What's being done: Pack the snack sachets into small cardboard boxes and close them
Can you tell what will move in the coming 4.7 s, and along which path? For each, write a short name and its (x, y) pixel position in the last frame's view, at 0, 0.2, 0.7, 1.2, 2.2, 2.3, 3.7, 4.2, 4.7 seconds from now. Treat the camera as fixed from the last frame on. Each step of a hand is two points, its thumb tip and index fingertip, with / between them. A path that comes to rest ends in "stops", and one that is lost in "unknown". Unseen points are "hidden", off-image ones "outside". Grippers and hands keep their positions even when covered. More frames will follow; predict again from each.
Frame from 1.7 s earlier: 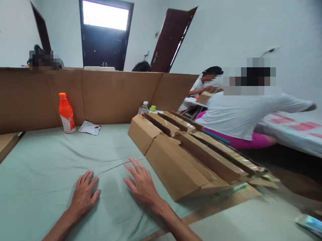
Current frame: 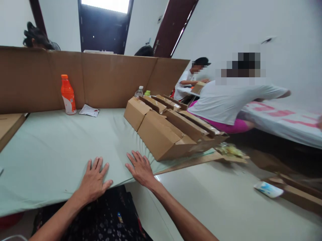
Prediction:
small cardboard box: (162, 136) (162, 136) (162, 136) (162, 136) (162, 136) (162, 136) (162, 136) (162, 136) (131, 142)
right hand: (127, 164)/(126, 154) (133, 175)/(130, 165) (184, 166)/(175, 162) (180, 164)/(179, 169) (200, 164)/(192, 164) (199, 163)/(192, 165) (208, 152)/(213, 152) (190, 135)/(192, 125) (135, 140)/(132, 144)

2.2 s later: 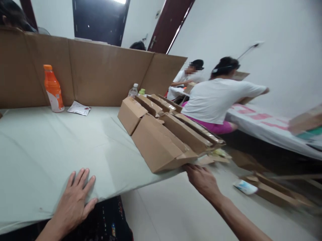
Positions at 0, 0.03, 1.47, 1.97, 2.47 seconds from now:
small cardboard box: (160, 144) (160, 144) (160, 144) (160, 144) (118, 149)
right hand: (189, 168)/(181, 168) (189, 168)/(182, 168) (197, 155)/(202, 155) (183, 141)/(185, 129) (124, 148)/(120, 152)

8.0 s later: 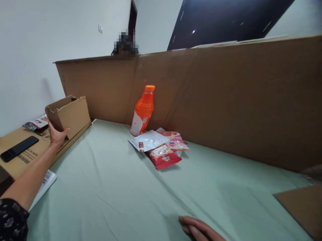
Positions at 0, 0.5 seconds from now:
small cardboard box: (69, 117) (80, 108)
left hand: (71, 125)/(51, 115) (92, 138)/(81, 124)

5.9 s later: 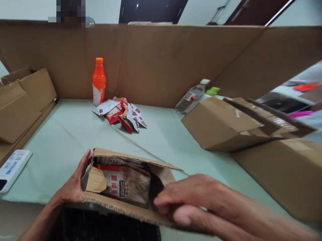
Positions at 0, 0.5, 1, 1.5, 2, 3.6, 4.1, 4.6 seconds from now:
small cardboard box: (131, 184) (132, 178) (128, 184) (124, 165) (120, 159) (64, 92) stops
small cardboard box: (219, 124) (219, 124) (219, 124) (219, 124) (219, 124) (219, 124) (227, 112) (219, 131)
orange-and-white nut pouch with grey sachet: (123, 182) (119, 178) (114, 180) (136, 89) (110, 126) (112, 122) stops
left hand: (95, 200)/(88, 150) (95, 202)/(92, 155) (97, 199)/(94, 156) (96, 190)/(85, 152) (101, 196)/(88, 154) (82, 136)/(80, 130) unknown
right hand: (164, 208)/(151, 207) (140, 181)/(133, 174) (135, 185)/(135, 194) (154, 87)/(156, 89) (117, 118)/(120, 118) (134, 136)/(130, 134) (229, 117)/(243, 104) (231, 128)/(224, 131)

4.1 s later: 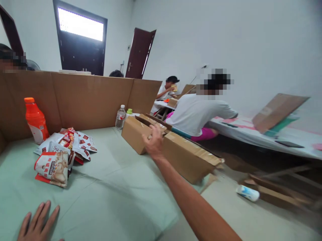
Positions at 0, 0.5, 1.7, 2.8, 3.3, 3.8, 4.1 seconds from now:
small cardboard box: (137, 134) (134, 155) (94, 240) hidden hidden hidden outside
small cardboard box: (189, 158) (189, 158) (189, 158) (189, 158) (181, 153) (179, 161) (115, 221)
red and clear rice cracker packs: hidden hidden (127, 140) (72, 137) stops
right hand: (140, 136)/(143, 127) (140, 147)/(140, 149) (136, 135)/(135, 134) (111, 163)/(108, 157) (188, 146)/(194, 138) (180, 155)/(179, 155) (147, 234)/outside

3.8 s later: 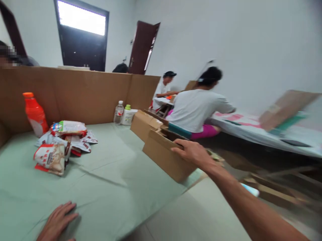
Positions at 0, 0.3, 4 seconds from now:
small cardboard box: (169, 154) (92, 205) (13, 137)
red snack bag with white sachets: hidden (109, 194) (92, 179)
right hand: (171, 148)/(170, 148) (125, 210)/(123, 220) (95, 193)/(92, 176)

